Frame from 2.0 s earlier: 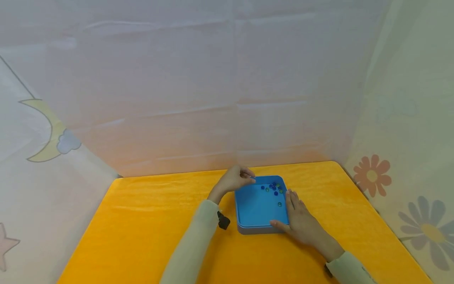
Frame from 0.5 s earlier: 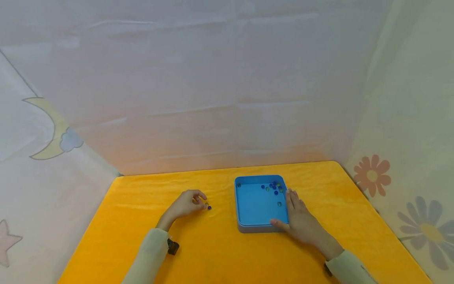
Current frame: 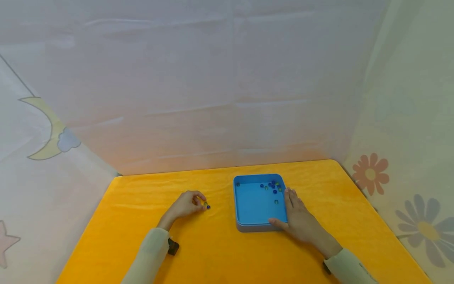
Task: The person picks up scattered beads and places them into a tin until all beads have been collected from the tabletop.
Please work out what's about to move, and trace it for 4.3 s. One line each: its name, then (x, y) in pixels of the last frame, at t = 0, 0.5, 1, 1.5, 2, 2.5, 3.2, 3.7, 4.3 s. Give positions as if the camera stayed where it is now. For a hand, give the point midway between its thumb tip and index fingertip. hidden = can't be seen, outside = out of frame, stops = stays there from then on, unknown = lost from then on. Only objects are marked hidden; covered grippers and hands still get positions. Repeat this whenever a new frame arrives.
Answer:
clear glass bead: (205, 204) (205, 204) (205, 203) (206, 204) (205, 204) (205, 203) (211, 196) (222, 186) (242, 183)
left hand: (210, 206) (210, 206) (211, 207) (211, 206) (210, 206) (210, 206) (216, 198) (229, 188) (247, 185)

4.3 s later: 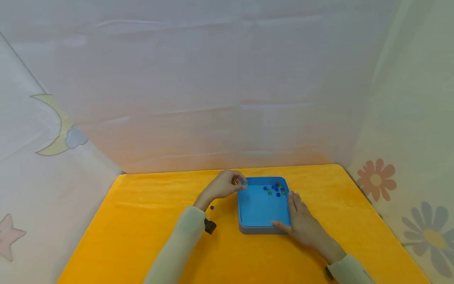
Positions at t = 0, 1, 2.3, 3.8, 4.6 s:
clear glass bead: (245, 185) (268, 184) hidden hidden hidden
left hand: (251, 187) (273, 186) (280, 186) (261, 181) (228, 192)

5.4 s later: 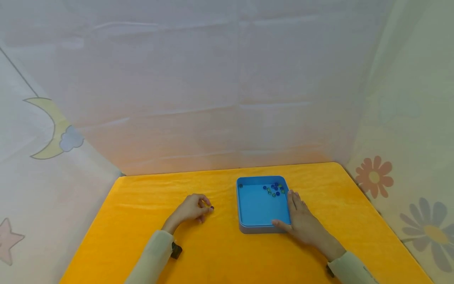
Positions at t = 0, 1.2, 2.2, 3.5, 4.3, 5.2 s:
dark blue glass bead: (212, 207) (212, 207) (212, 206) (238, 186) (255, 180) (269, 181)
left hand: (216, 210) (217, 211) (218, 210) (243, 190) (261, 183) (274, 183)

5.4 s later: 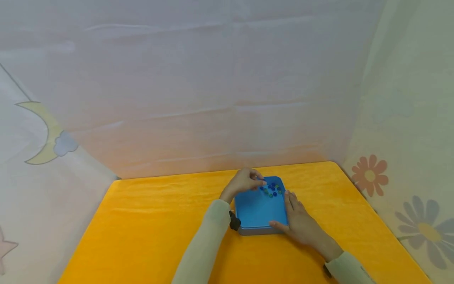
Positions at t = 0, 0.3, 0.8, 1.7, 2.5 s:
dark blue glass bead: (264, 181) (265, 181) (266, 182) (272, 203) (272, 203)

